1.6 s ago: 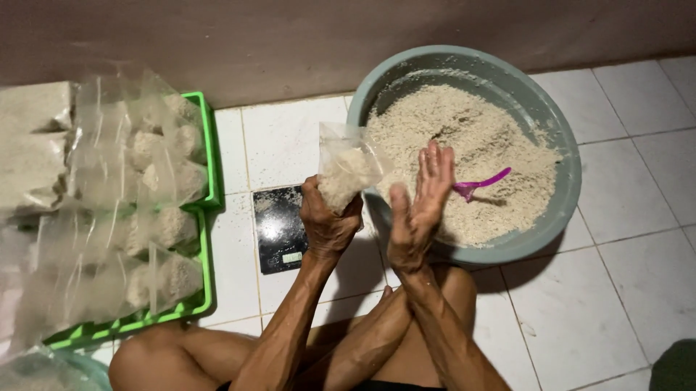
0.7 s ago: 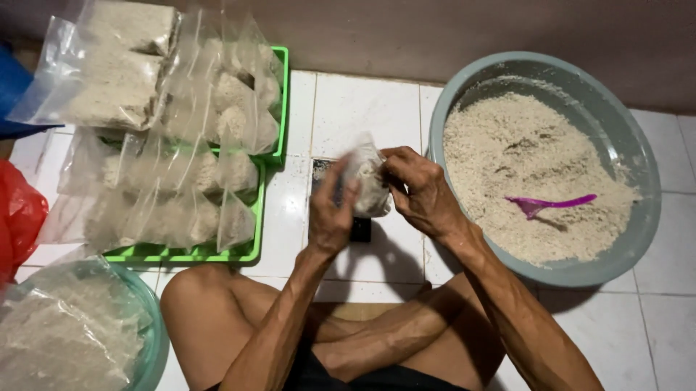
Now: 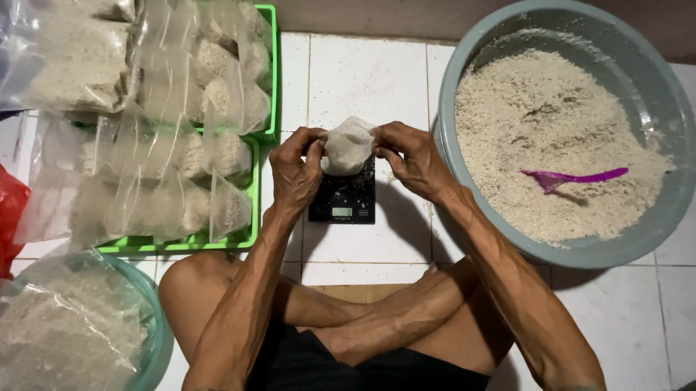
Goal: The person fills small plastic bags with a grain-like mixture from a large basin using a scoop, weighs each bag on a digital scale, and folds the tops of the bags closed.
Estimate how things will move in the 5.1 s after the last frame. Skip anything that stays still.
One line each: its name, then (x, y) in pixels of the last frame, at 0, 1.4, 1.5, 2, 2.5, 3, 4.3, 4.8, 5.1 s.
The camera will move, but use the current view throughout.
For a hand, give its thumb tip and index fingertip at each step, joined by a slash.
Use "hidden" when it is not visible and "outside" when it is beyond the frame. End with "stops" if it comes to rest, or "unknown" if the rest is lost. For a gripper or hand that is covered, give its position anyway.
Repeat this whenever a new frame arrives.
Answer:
left hand: (317, 139)/(328, 135) (297, 196)/(298, 189) (296, 195)/(298, 190) (296, 192)/(299, 190) (304, 198)/(307, 195) (582, 149)/(582, 90) outside (422, 189)/(431, 176) (312, 183)/(317, 180)
right hand: (374, 147)/(374, 149) (413, 149)/(411, 142) (416, 149)/(413, 147) (416, 145)/(413, 148) (412, 145)/(412, 143) (565, 127)/(564, 109) (573, 131)/(630, 111) (533, 151)/(549, 117) (406, 172)/(411, 153)

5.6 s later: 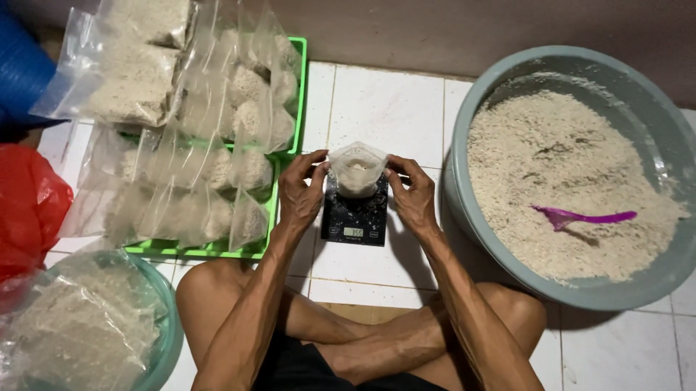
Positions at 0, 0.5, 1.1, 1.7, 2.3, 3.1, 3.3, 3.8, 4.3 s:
small clear plastic bag of grain mixture: (357, 171) (355, 173) (362, 234) (389, 291) (378, 307) (373, 308) (373, 308) (363, 310) (356, 301)
left hand: (324, 162)/(326, 152) (329, 162)/(333, 161) (317, 234)/(308, 196) (383, 282)/(381, 282) (370, 297)/(372, 296) (366, 304)/(364, 298) (366, 306)/(361, 305) (346, 307)/(345, 308) (344, 299)/(336, 303)
right hand: (388, 170)/(387, 156) (382, 166)/(377, 163) (399, 223)/(396, 222) (398, 285)/(395, 287) (383, 303)/(380, 303) (378, 304)/(374, 300) (379, 309)/(373, 305) (370, 304)/(366, 306) (360, 296)/(357, 296)

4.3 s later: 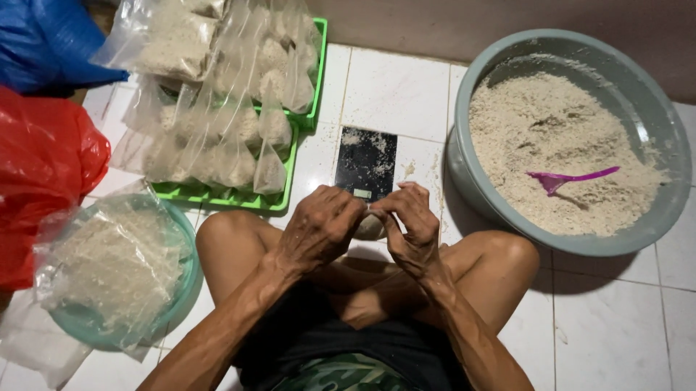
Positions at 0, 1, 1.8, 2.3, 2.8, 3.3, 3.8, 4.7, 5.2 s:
small clear plastic bag of grain mixture: (370, 224) (364, 220) (362, 212) (359, 209) (361, 210) (358, 213) (361, 218) (362, 205) (357, 211)
left hand: (361, 208)/(354, 215) (351, 202)/(349, 210) (329, 198)/(329, 206) (346, 199)/(341, 198) (352, 194)/(349, 199) (353, 198)/(350, 204) (350, 209)/(351, 208) (349, 196)/(350, 198) (349, 200)/(346, 202)
right hand: (375, 209)/(372, 208) (369, 204)/(369, 204) (377, 199)/(379, 200) (374, 193)/(373, 195) (373, 196)/(374, 196) (366, 203)/(367, 201) (368, 202)/(365, 204) (375, 195)/(377, 197) (364, 197)/(364, 196)

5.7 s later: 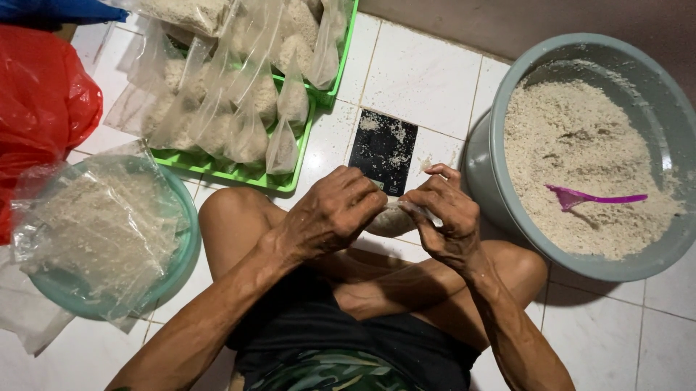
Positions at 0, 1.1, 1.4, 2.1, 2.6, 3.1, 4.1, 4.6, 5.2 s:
small clear plastic bag of grain mixture: (390, 218) (383, 216) (374, 204) (344, 177) (308, 155) (198, 68) (175, 81) (185, 55) (182, 56)
left hand: (383, 204)/(378, 205) (375, 207)/(371, 208) (367, 198)/(361, 199) (321, 168)/(322, 175) (302, 187)/(279, 124) (212, 93)/(178, 83) (72, 10)/(69, 47) (121, 8)/(119, 35) (124, 10)/(122, 26)
right hand: (400, 201)/(401, 203) (390, 202)/(388, 205) (384, 194)/(383, 197) (347, 167)/(349, 172) (312, 124)/(312, 122) (241, 90)/(238, 20) (199, 75)/(213, 67) (179, 41)/(218, 38) (184, 101)/(165, 51)

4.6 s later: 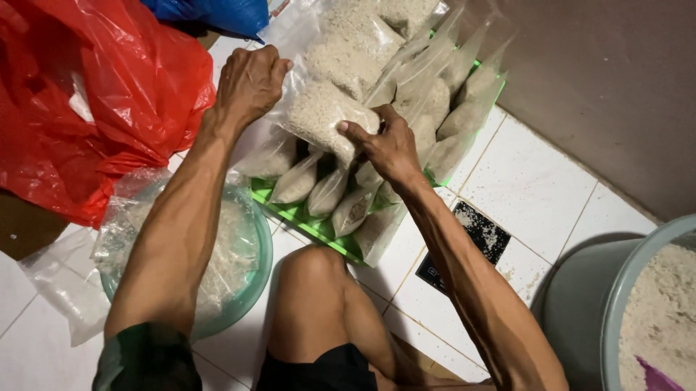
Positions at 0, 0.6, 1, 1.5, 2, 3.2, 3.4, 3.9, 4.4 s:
left hand: (284, 57)/(270, 79) (285, 57)/(274, 67) (281, 57)/(267, 70) (217, 101)/(212, 102) (131, 230)/(134, 235) (136, 332)/(198, 285) (151, 319)/(219, 290) (181, 320)/(233, 278) (193, 330)/(234, 281)
right hand: (340, 123)/(367, 115) (310, 164)/(314, 117) (302, 178)/(312, 116) (314, 186)/(326, 121) (449, 258)/(471, 215) (480, 326)/(499, 305) (477, 331)/(495, 308) (474, 337)/(494, 312) (471, 337)/(490, 309)

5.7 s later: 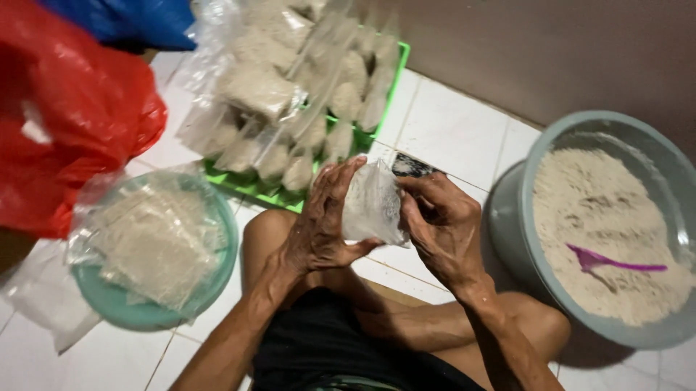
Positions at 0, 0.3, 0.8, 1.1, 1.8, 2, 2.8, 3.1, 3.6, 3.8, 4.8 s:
small clear plastic bag: (373, 203) (418, 209) (480, 215) (628, 176) (644, 193) (646, 186) (645, 191) (649, 226) (630, 234) (631, 223) (618, 225)
purple plastic scoop: (609, 262) (609, 262) (609, 262) (609, 262) (626, 275) (607, 267) (591, 265) outside (676, 237) (673, 225) (633, 264)
left hand: (383, 241)/(356, 163) (431, 244)/(406, 158) (476, 248)/(482, 180) (631, 237)/(641, 135) (642, 243)/(649, 156) (639, 237)/(655, 152) (633, 239)/(650, 159) (635, 259)/(653, 194) (609, 256)/(639, 200) (627, 249)/(639, 196) (611, 264)/(627, 189)
right hand: (402, 192)/(397, 182) (449, 200)/(440, 192) (524, 217)/(509, 202) (588, 243)/(593, 226) (645, 295)/(652, 307) (628, 282)/(620, 287) (599, 268)/(587, 270) outside (677, 251)/(672, 265) (689, 235)/outside (635, 287)/(627, 290)

